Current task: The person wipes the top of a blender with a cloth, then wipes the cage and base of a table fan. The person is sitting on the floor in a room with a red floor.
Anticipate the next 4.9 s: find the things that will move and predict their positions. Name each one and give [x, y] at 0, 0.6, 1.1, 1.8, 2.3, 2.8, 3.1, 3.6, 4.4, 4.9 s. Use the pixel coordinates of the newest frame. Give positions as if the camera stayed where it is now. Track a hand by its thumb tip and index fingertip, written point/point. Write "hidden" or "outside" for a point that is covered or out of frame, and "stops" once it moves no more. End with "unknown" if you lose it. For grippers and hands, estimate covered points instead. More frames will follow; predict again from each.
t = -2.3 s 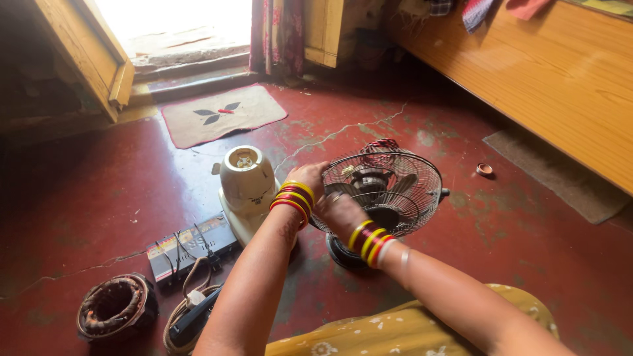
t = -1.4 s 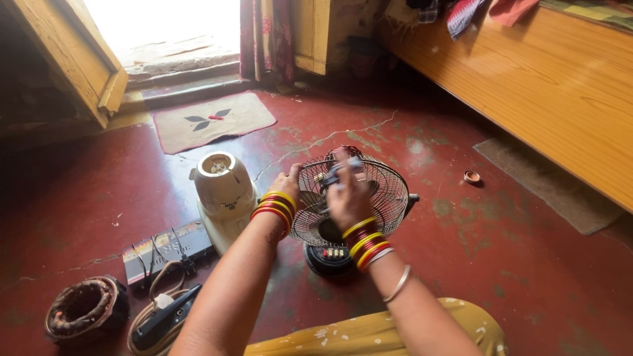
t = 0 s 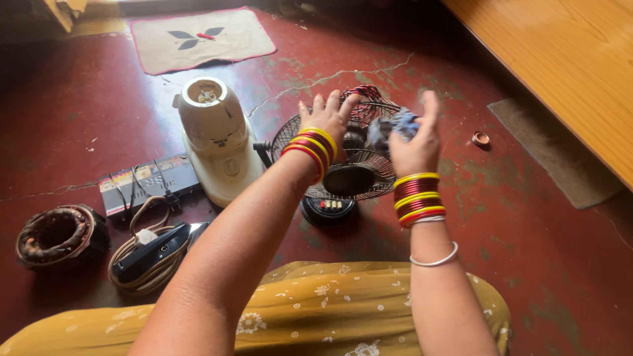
black table fan: [338, 156] [345, 153] [351, 148] [351, 149] [345, 152] [348, 155] [346, 154] [345, 154] [343, 152] [340, 153]
blue-grey cloth: [394, 130] [404, 122] [385, 122] [402, 121] [418, 130] [377, 136] [425, 140] [416, 130] [400, 132] [414, 130]
left hand: [342, 162]/[355, 94] [332, 157]/[353, 92] [336, 155]/[355, 91] [337, 157]/[355, 91] [336, 157]/[355, 93] [345, 157]/[351, 96] [346, 158]/[352, 96] [345, 157]/[352, 93] [361, 126]/[365, 95] [366, 123]/[366, 97]
right hand: [398, 131]/[432, 93] [402, 133]/[427, 90] [384, 134]/[399, 95] [392, 130]/[423, 89] [421, 132]/[452, 100] [375, 144]/[396, 95] [423, 144]/[457, 109] [415, 138]/[437, 101] [395, 146]/[420, 101] [404, 140]/[439, 106]

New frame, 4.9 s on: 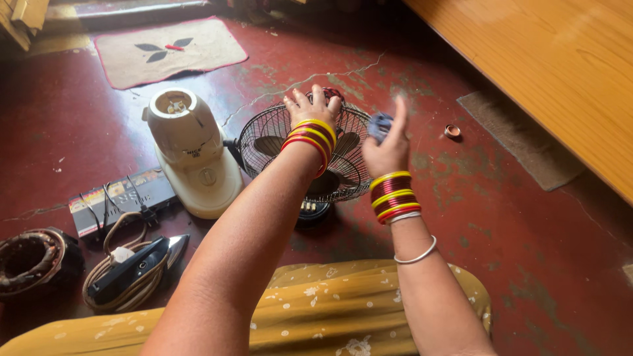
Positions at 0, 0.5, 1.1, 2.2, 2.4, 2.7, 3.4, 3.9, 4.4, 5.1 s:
blue-grey cloth: [381, 127] [397, 131] [401, 137] [402, 132] [393, 132] [381, 129] [394, 140] [375, 141] [379, 140] [397, 149]
left hand: [334, 123]/[332, 97] [335, 127]/[333, 97] [335, 131]/[333, 98] [325, 156]/[331, 95] [325, 155]/[331, 94] [324, 155]/[332, 90] [323, 151]/[333, 85] [319, 148]/[328, 83] [320, 148]/[327, 82] [321, 151]/[332, 86]
right hand: [372, 137]/[402, 101] [394, 138]/[421, 110] [397, 141]/[422, 115] [396, 142]/[426, 110] [386, 140]/[414, 110] [372, 132]/[404, 107] [388, 152]/[416, 125] [364, 145]/[398, 119] [368, 141]/[397, 121] [391, 148]/[424, 130]

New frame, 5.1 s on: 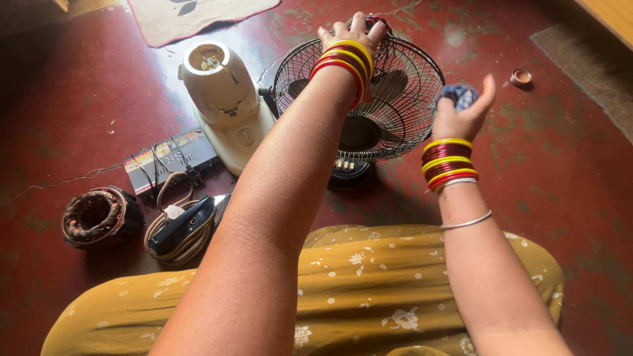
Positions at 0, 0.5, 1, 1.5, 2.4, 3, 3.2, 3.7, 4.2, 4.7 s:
black table fan: [358, 104] [358, 102] [358, 103] [359, 104] [364, 106] [364, 103] [362, 105] [364, 98] [364, 89] [364, 88]
blue-grey cloth: [456, 98] [441, 92] [452, 99] [449, 85] [447, 67] [457, 107] [453, 109] [433, 122] [430, 125] [449, 100]
left hand: [365, 102]/[381, 21] [367, 103]/[383, 20] [365, 103]/[385, 21] [367, 100]/[385, 19] [368, 107]/[389, 28] [371, 106]/[389, 28] [369, 108]/[386, 28] [384, 96]/[387, 22] [382, 85]/[383, 9] [384, 81]/[386, 8]
right hand: [449, 97]/[494, 72] [430, 91]/[470, 61] [447, 95]/[484, 76] [441, 85]/[480, 56] [444, 78]/[469, 38] [450, 106]/[478, 91] [448, 108]/[478, 89] [431, 116]/[460, 107] [432, 120]/[457, 113] [450, 98]/[477, 84]

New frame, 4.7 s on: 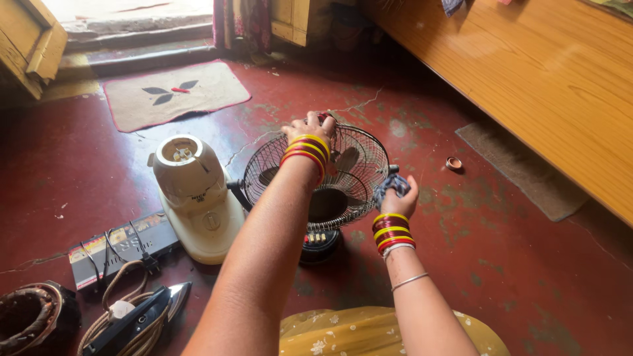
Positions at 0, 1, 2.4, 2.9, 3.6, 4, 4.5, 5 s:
black table fan: [316, 182] [309, 183] [306, 175] stops
blue-grey cloth: [392, 188] [382, 185] [356, 161] [341, 129] [332, 131] [311, 163] [307, 186] [307, 165]
left hand: [334, 177]/[331, 120] [325, 174]/[333, 108] [304, 165]/[331, 103] [301, 146]/[329, 104] [299, 146]/[317, 92] [297, 162]/[318, 99] [289, 156]/[305, 100] [290, 163]/[301, 101]
right hand: [393, 186]/[412, 175] [376, 186]/[398, 173] [352, 165]/[377, 138] [345, 135]/[359, 100] [337, 141]/[349, 106] [320, 170]/[316, 137] [309, 200]/[306, 161] [316, 176]/[314, 138]

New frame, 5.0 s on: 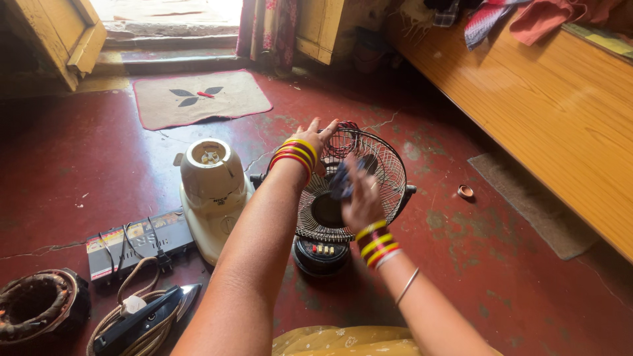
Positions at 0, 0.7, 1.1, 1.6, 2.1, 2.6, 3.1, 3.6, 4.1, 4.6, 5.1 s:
black table fan: [334, 190] [333, 189] [336, 191] [335, 190] [333, 185] [334, 185] [332, 183] [335, 179] [323, 172] [329, 174] [347, 179]
blue-grey cloth: [341, 182] [336, 201] [326, 178] [319, 191] [313, 203] [307, 213] [335, 206] [316, 202] [326, 219] [301, 234] [307, 238]
left hand: [320, 178]/[337, 120] [304, 177]/[322, 118] [320, 156]/[325, 125] [347, 154]/[323, 122] [342, 161]/[320, 118] [336, 163]/[321, 118] [333, 160]/[316, 118] [329, 171]/[309, 117] [322, 160]/[285, 118] [322, 166]/[288, 118] [347, 173]/[326, 123]
right hand: [347, 193]/[352, 157] [338, 220]/[316, 197] [326, 197]/[309, 181] [310, 192]/[296, 181] [309, 199]/[304, 191] [318, 227]/[300, 216] [352, 215]/[342, 192] [327, 215]/[315, 189] [322, 224]/[344, 203] [304, 231]/[328, 236] [318, 230]/[297, 224]

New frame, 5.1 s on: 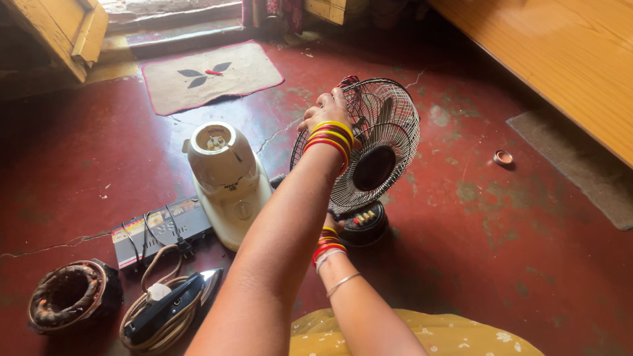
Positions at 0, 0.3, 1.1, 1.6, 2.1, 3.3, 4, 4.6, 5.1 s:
black table fan: [356, 155] [358, 156] [361, 155] [357, 155] [361, 158] [343, 194] [366, 167] [405, 163] [415, 163]
blue-grey cloth: [324, 215] [328, 217] [321, 217] [317, 225] [338, 233] [288, 187] [300, 160] [339, 148] [345, 148]
left hand: [359, 147]/[332, 92] [360, 152]/[336, 88] [358, 152]/[338, 88] [354, 147]/[328, 87] [356, 154]/[336, 87] [284, 181]/[273, 178] [296, 165]/[288, 155] [332, 155]/[327, 144] [339, 149]/[333, 141]
right hand: [335, 207]/[312, 201] [341, 217]/[346, 222] [299, 215]/[317, 225] [301, 228]/[326, 214] [339, 237]/[354, 224] [290, 196]/[279, 168] [322, 127]/[324, 102] [396, 111]/[403, 92] [416, 108]/[423, 93]

